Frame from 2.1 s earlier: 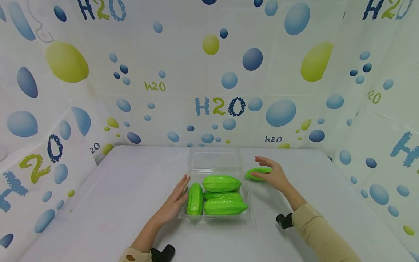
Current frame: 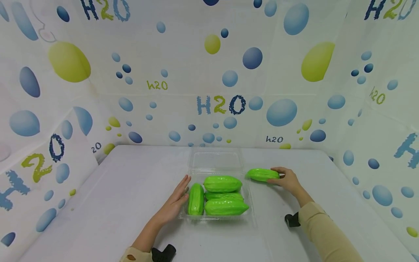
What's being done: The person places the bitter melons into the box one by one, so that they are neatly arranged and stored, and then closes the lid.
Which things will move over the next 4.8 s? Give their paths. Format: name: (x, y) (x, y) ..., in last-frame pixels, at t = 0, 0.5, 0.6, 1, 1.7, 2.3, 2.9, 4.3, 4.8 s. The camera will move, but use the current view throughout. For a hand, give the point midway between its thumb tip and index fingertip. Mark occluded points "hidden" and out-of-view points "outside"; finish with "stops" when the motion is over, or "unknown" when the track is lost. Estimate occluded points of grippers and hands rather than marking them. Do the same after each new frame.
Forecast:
green bitter melon: (263, 175) (265, 172) (266, 171) (267, 166) (261, 163) (245, 164) (231, 170) (221, 191) (220, 193)
right hand: (264, 174) (266, 171) (267, 170) (269, 166) (263, 163) (249, 165) (234, 171) (222, 191) (221, 194)

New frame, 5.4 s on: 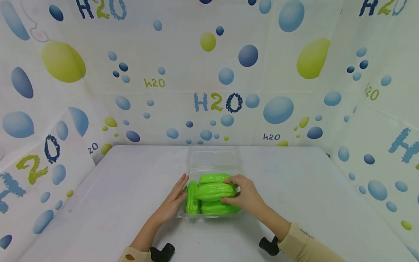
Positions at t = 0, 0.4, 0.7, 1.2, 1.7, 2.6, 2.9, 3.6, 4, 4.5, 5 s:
clear plastic box with hinged lid: (213, 186) (213, 186) (213, 186) (213, 186) (213, 186) (213, 184) (213, 182) (213, 173) (214, 179) (214, 189) (214, 190)
left hand: (183, 183) (180, 180) (177, 176) (178, 166) (180, 159) (183, 157) (182, 157) (180, 152) (175, 156) (174, 173) (171, 187)
right hand: (217, 192) (217, 190) (217, 187) (225, 174) (232, 159) (235, 161) (235, 162) (238, 159) (240, 163) (243, 170) (245, 181)

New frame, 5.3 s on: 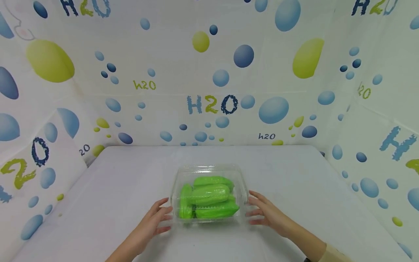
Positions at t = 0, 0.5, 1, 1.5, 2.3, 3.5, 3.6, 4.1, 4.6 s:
left hand: (165, 201) (169, 210) (170, 214) (170, 214) (170, 214) (172, 213) stops
right hand: (244, 194) (242, 209) (241, 215) (241, 215) (242, 215) (243, 213) (244, 213) (243, 211) (242, 209)

